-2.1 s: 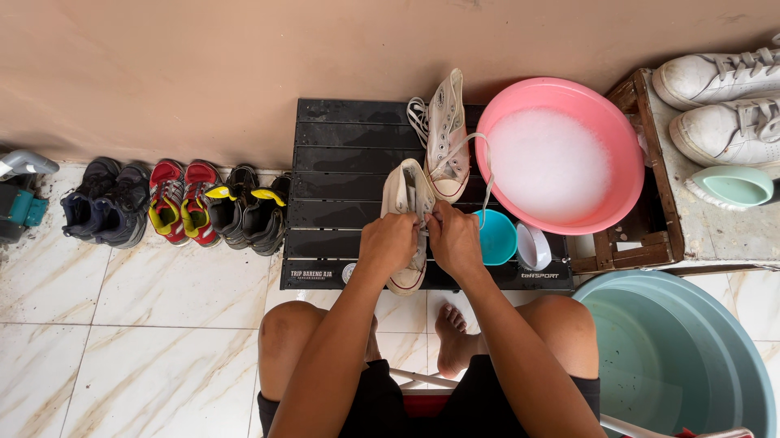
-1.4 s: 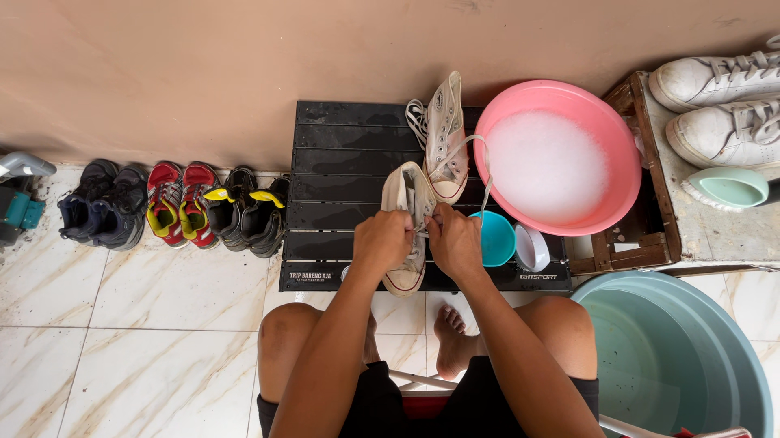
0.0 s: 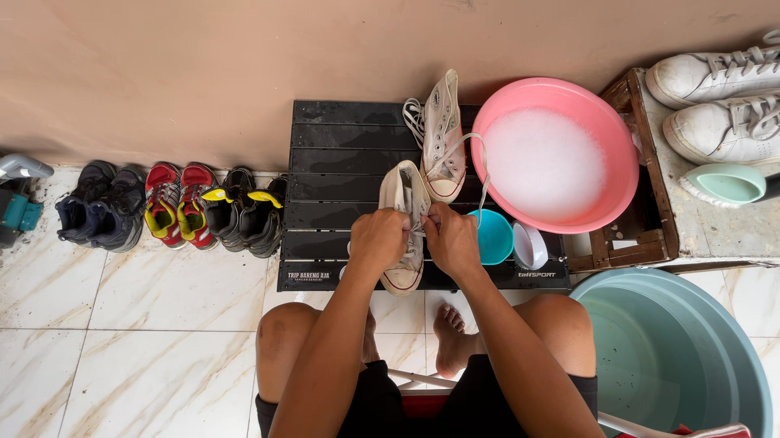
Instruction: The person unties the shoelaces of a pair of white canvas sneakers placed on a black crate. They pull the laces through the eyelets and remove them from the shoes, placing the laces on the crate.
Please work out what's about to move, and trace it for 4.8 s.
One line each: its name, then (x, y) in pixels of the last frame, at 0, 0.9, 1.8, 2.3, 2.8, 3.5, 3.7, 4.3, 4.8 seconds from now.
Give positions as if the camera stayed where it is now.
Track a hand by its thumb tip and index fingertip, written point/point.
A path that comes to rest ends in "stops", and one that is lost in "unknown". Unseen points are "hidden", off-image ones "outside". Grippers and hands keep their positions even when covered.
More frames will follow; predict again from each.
white shoelace: (414, 231) (412, 232) (404, 237) (414, 231) (414, 231) (408, 238) (407, 241) (398, 242) (400, 248)
left hand: (404, 233)/(405, 236) (408, 223)/(419, 219) (402, 212)/(402, 219) (408, 230)/(415, 215) (404, 227)/(414, 215) (401, 223)/(397, 212) (397, 244)/(395, 236) (394, 246)/(382, 230) (399, 237)/(382, 220)
right hand: (426, 222)/(427, 219) (426, 219)/(428, 218) (425, 219)/(426, 217) (425, 220)/(427, 218) (425, 220)/(426, 218) (425, 221)/(427, 218) (421, 234)/(423, 226) (404, 245)/(401, 232) (409, 244)/(409, 240)

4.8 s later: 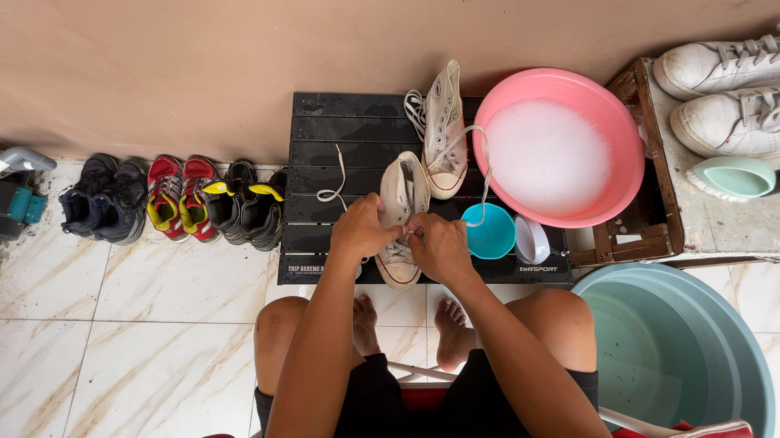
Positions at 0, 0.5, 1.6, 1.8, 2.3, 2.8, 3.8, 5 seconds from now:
white shoelace: (401, 242) (400, 244) (406, 241) (407, 239) (410, 229) (438, 218) (422, 228) (414, 237)
left hand: (400, 231)/(383, 214) (399, 230)/(383, 207) (401, 237)/(390, 196) (399, 234)/(389, 193) (387, 220)/(382, 207) (388, 221)/(384, 206) (391, 216)/(386, 220) (406, 234)/(407, 225)
right hand: (411, 238)/(410, 234) (414, 238)/(409, 236) (414, 237)/(410, 235) (416, 237)/(413, 234) (434, 228)/(426, 227) (527, 190)/(541, 178) (447, 196)/(445, 193) (426, 223)/(429, 224)

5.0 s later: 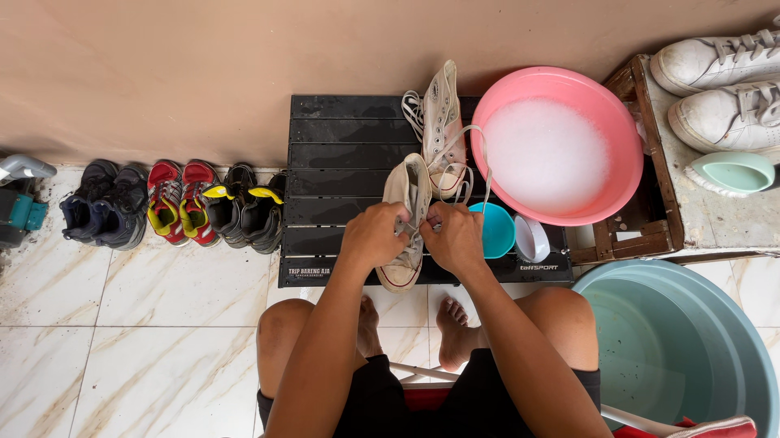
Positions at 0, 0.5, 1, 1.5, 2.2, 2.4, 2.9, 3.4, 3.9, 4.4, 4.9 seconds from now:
white shoelace: (412, 237) (396, 233) (413, 234) (400, 235) (396, 238) (413, 236) (409, 240) (395, 233) (403, 242) stops
left hand: (404, 235)/(405, 226) (374, 205)/(367, 199) (405, 234)/(412, 228) (384, 205)/(385, 196) (379, 204)/(378, 193) (406, 236)/(414, 229) (405, 215)/(411, 210) (367, 193)/(374, 191) (395, 230)/(400, 229) (399, 242)/(402, 240) (393, 259)/(393, 251)
right hand: (424, 223)/(427, 224) (426, 222)/(427, 222) (426, 224)/(427, 224) (427, 222)/(427, 223) (427, 223)/(426, 224) (428, 225)/(426, 224) (425, 225)/(425, 224) (425, 224)/(426, 223) (419, 240)/(419, 240) (411, 255)/(414, 245) (416, 241)/(412, 232)

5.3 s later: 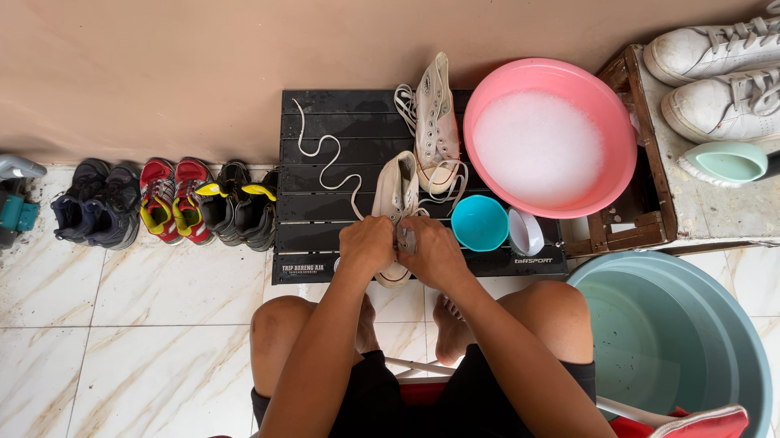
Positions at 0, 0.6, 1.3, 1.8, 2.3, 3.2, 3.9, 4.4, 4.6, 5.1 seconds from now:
white canvas high-top sneaker: (396, 213) (398, 194) (393, 198) stops
white shoelace: (405, 240) (396, 219) (391, 222) (368, 215) (379, 215) (354, 203) (341, 196) (365, 214) (372, 224) (377, 225)
left hand: (385, 247)/(384, 246) (384, 219)/(385, 218) (389, 205)/(386, 217) (280, 164)/(295, 186) (368, 216)/(350, 198) (309, 178)/(311, 177) (385, 227)/(386, 222) (325, 184)/(327, 185) (352, 199)/(350, 197) (364, 223)/(365, 226)
right hand: (402, 254)/(400, 226) (410, 229)/(410, 209) (409, 232)/(409, 212) (408, 232)/(411, 215) (407, 233)/(410, 216) (405, 233)/(409, 215) (405, 234)/(409, 217) (403, 234)/(410, 216) (402, 233)/(411, 215) (402, 232)/(404, 218)

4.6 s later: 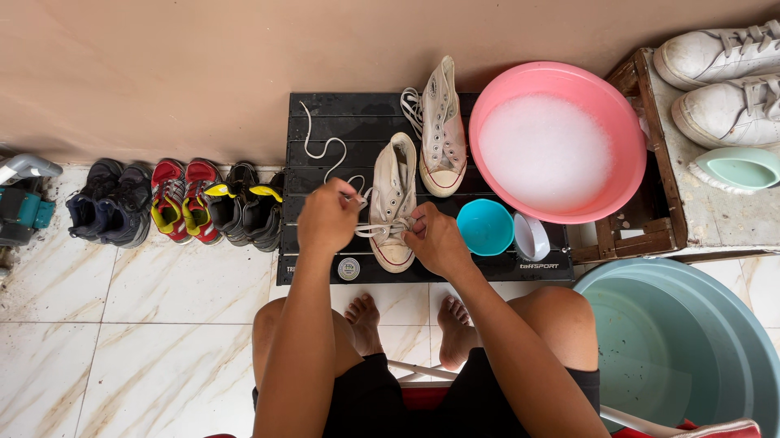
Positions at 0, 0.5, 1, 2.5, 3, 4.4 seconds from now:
white shoelace: (375, 226) (381, 227) (335, 194) stops
left hand: (356, 201)/(354, 199) (368, 224)/(369, 228) (391, 234)/(380, 222) (382, 227)/(378, 216) stops
right hand: (406, 235)/(415, 218) (406, 234)/(409, 221) (408, 233)/(399, 218) (406, 223)/(400, 208) (402, 221)/(402, 220) (400, 223)/(403, 224)

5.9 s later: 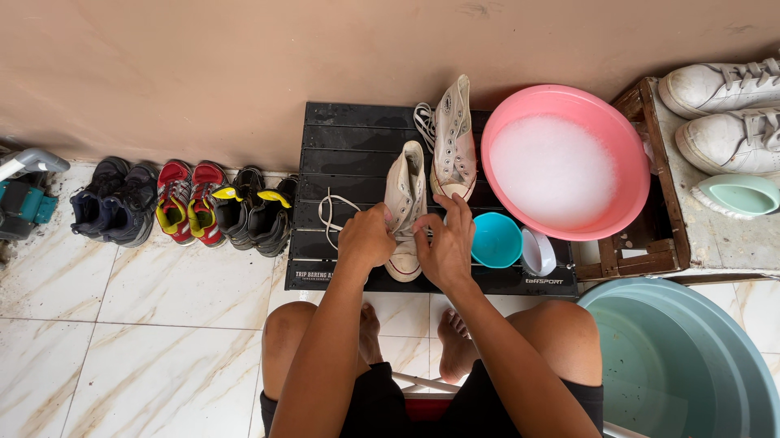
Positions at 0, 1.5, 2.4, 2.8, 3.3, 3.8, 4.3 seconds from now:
white shoelace: (340, 204) (349, 216) (403, 226) (351, 214) (381, 219) (355, 220) (376, 217)
left hand: (388, 234)/(388, 224) (404, 241)/(408, 235) (391, 221)/(395, 218) (405, 237)/(410, 226) (347, 193)/(349, 190) (408, 242)/(408, 244) (331, 175)/(331, 174)
right hand: (418, 229)/(419, 232) (420, 247)/(425, 241) stops

